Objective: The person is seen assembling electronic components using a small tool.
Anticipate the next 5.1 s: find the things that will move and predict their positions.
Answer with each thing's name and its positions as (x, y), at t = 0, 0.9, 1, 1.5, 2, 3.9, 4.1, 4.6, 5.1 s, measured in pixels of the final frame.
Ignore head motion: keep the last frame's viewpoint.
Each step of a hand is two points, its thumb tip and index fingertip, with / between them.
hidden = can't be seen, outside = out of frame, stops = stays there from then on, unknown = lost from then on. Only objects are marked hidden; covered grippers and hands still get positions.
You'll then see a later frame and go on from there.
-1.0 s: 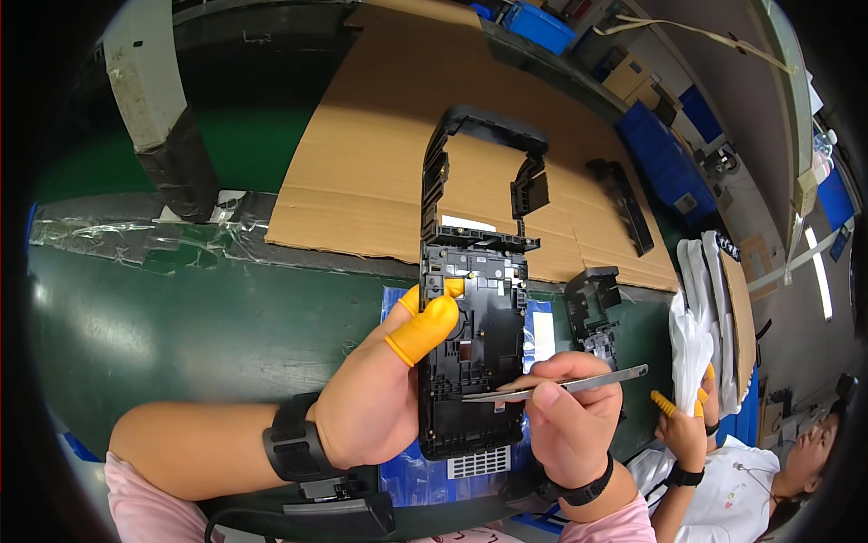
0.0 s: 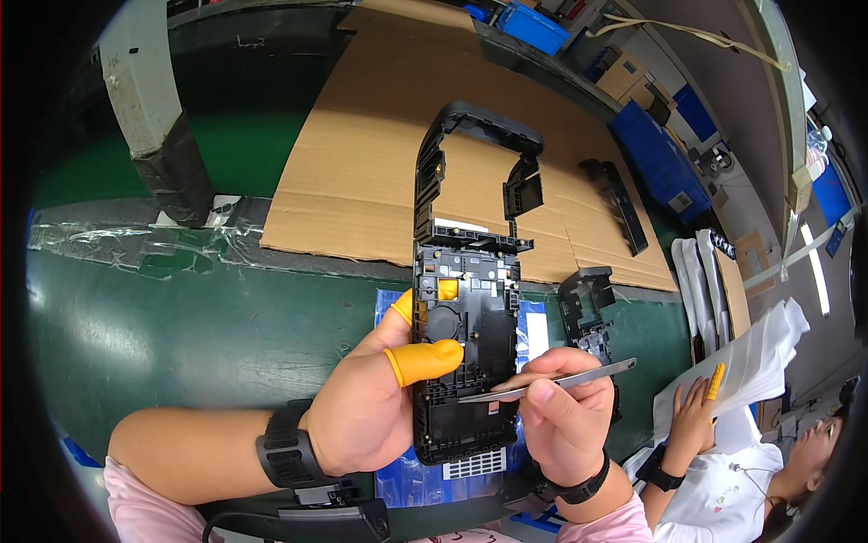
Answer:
black plastic device housing: (469, 288) (466, 289) (465, 289) (467, 289) (489, 255) (471, 310) (472, 310) (475, 309) (322, 103)
metal tweezers: (551, 384) (546, 381) (546, 383) (549, 380) (559, 395) (540, 374) (541, 373) (549, 366) (605, 355)
left hand: (462, 352)/(472, 290) (454, 347)/(464, 286) (457, 345)/(466, 284) (457, 404)/(456, 284) (415, 280)/(426, 241) (417, 309)/(464, 311) unknown
right hand: (540, 392)/(536, 361) (533, 385)/(529, 359) (536, 390)/(529, 358) (531, 385)/(527, 353) (529, 400)/(527, 384) (521, 375)/(519, 349) (520, 375)/(518, 350) (540, 364)/(536, 340) (605, 351)/(604, 324)

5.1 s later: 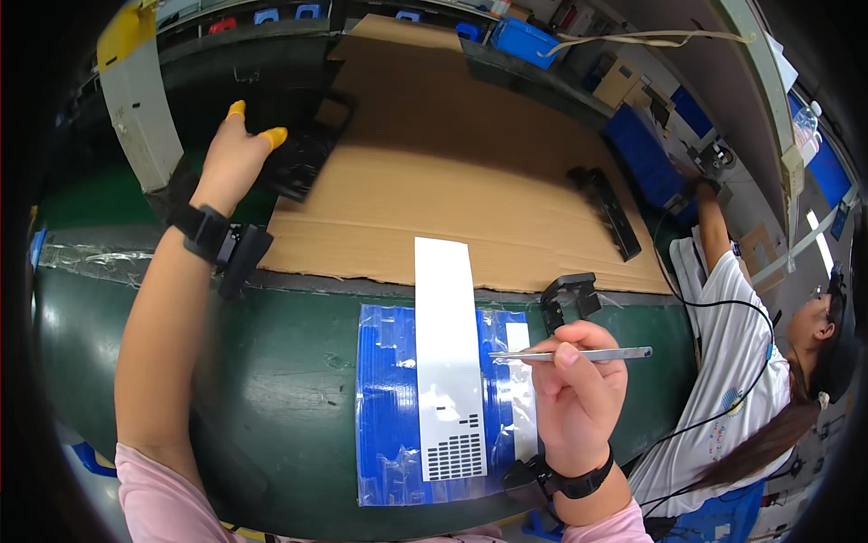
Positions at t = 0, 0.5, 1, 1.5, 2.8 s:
metal tweezers: (572, 356) (709, 341) (680, 340) (688, 359) (558, 394)
black plastic device housing: (572, 310) (599, 367) (581, 356) (545, 225) (381, 296)
left hand: (272, 139)/(253, 107) (554, 410)/(569, 390) (576, 366)/(558, 360) (476, 243)/(473, 235) (336, 289)/(339, 267)
right hand: (571, 351)/(570, 326) (724, 339)/(721, 317) (684, 333)/(681, 311) (685, 353)/(687, 332) (534, 401)/(532, 383)

